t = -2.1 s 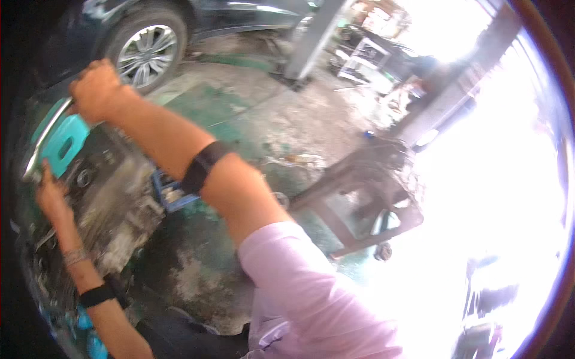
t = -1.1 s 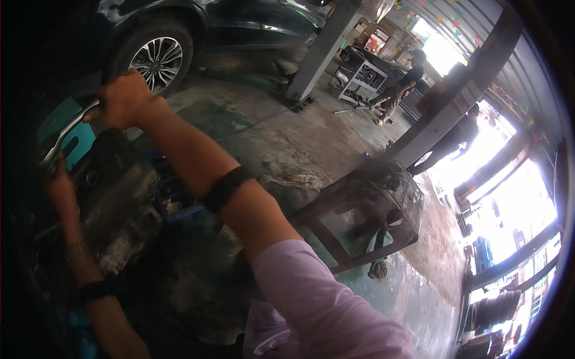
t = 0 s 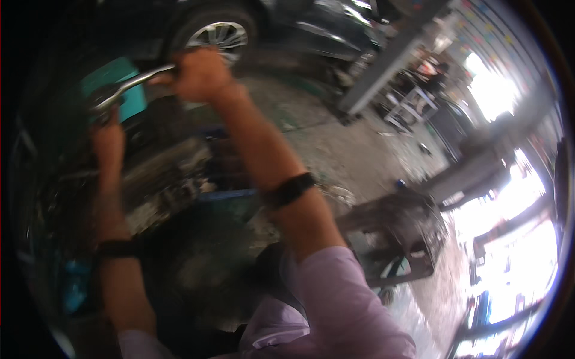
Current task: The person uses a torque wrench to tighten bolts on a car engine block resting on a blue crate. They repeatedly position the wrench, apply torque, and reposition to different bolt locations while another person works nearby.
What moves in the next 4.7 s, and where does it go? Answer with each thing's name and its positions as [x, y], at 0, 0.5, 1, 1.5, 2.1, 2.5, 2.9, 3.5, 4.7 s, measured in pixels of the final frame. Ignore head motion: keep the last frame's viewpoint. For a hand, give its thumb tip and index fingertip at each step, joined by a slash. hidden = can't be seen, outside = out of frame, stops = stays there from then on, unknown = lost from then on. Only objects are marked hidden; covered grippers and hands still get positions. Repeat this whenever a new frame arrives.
chrome ratchet wrench with socket: [135, 82] [155, 74] [161, 69] [166, 69] [162, 75] [149, 72] [138, 68] [112, 116] [111, 96]
left hand: [115, 108]/[109, 109] [135, 103]/[137, 107] [135, 96]/[139, 107] [137, 102]/[138, 107] [136, 102]/[138, 110] [130, 99]/[132, 113] [120, 91]/[126, 114] [90, 127]/[89, 125] [87, 119]/[91, 134]
right hand: [153, 86]/[181, 71] [171, 75]/[195, 63] [172, 72]/[193, 62] [176, 75]/[200, 65] [173, 79]/[198, 68] [160, 74]/[187, 60] [147, 66]/[174, 53] [146, 126]/[150, 120] [134, 97]/[145, 87]

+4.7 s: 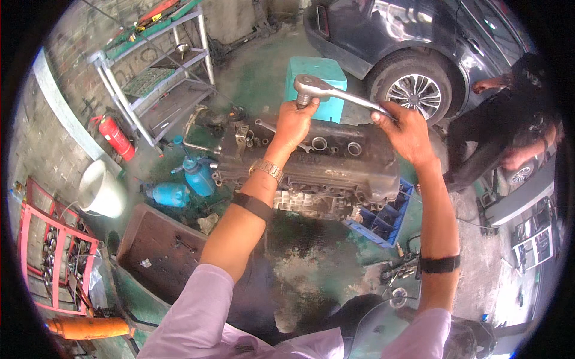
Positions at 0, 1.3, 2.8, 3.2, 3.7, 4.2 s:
right hand: [375, 116]/[382, 112] [374, 108]/[388, 117] [371, 105]/[381, 107] [372, 113]/[375, 98] [372, 113]/[387, 118] [374, 111]/[386, 114]

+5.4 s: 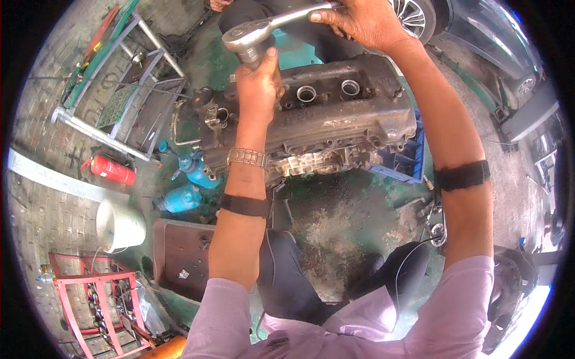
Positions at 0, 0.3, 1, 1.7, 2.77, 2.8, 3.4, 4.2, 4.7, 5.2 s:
chrome ratchet wrench with socket: [287, 17] [292, 20] [298, 22] [308, 29] [319, 34] [318, 34] [323, 36] stops
left hand: [274, 47]/[272, 70] [275, 47]/[273, 68] [274, 46]/[273, 69] [277, 50]/[282, 66] [286, 52]/[287, 71] [286, 52]/[288, 75] [287, 52]/[292, 66] [291, 53]/[294, 66] [290, 54]/[293, 68] [292, 55]/[290, 61]
right hand: [313, 18]/outside [319, 21]/outside [326, 24]/outside [334, 30]/[369, 24] [336, 40]/[371, 38] [336, 40]/[371, 38] [341, 42]/[373, 37] [345, 41]/[377, 39] [342, 42]/[366, 35] [341, 41]/[375, 40]

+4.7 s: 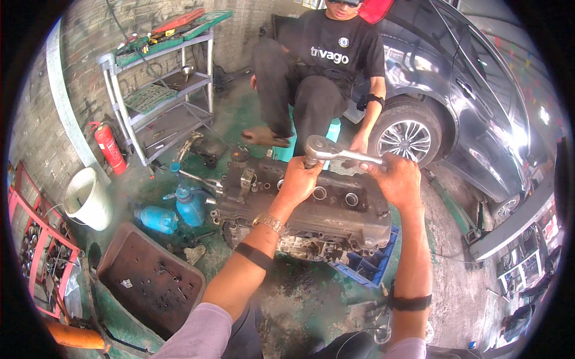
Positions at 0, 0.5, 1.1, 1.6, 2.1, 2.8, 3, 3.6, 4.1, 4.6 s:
chrome ratchet wrench with socket: [354, 155] [353, 155] [349, 146] [345, 140] [344, 138] [353, 279] [355, 287] [346, 286] [341, 283] [340, 278]
left hand: [324, 159]/[320, 169] [325, 160]/[319, 162] [319, 153]/[317, 144] [316, 147]/[311, 158] [314, 141]/[312, 162] [322, 269]/[318, 271] [322, 279]/[326, 273] [314, 276]/[321, 269] [308, 273]/[313, 265] [307, 270]/[312, 264]
right hand: [363, 167]/[380, 165] [363, 166]/[384, 170] [365, 159]/[384, 153] [365, 153]/[379, 146] [381, 155]/[393, 141] [378, 265]/[375, 251] [359, 214]/[358, 207] [315, 198]/[316, 190] [319, 193]/[321, 187] [322, 200]/[320, 189]

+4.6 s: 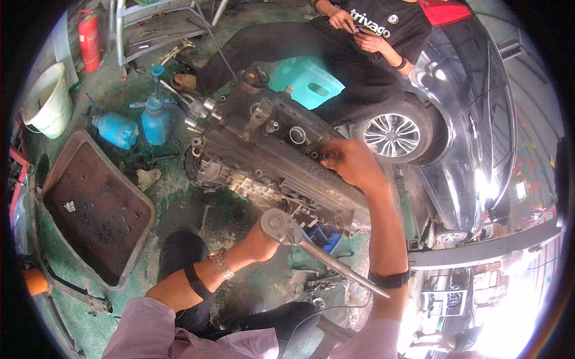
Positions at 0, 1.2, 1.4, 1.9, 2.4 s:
small dark cylindrical engine part: hidden [346, 146] [364, 152] [368, 168] [351, 169]
right hand: [326, 164]/[327, 152] [347, 144]/[346, 135] [376, 157]/[358, 143] [382, 174]/[364, 151] [344, 181]/[358, 158]

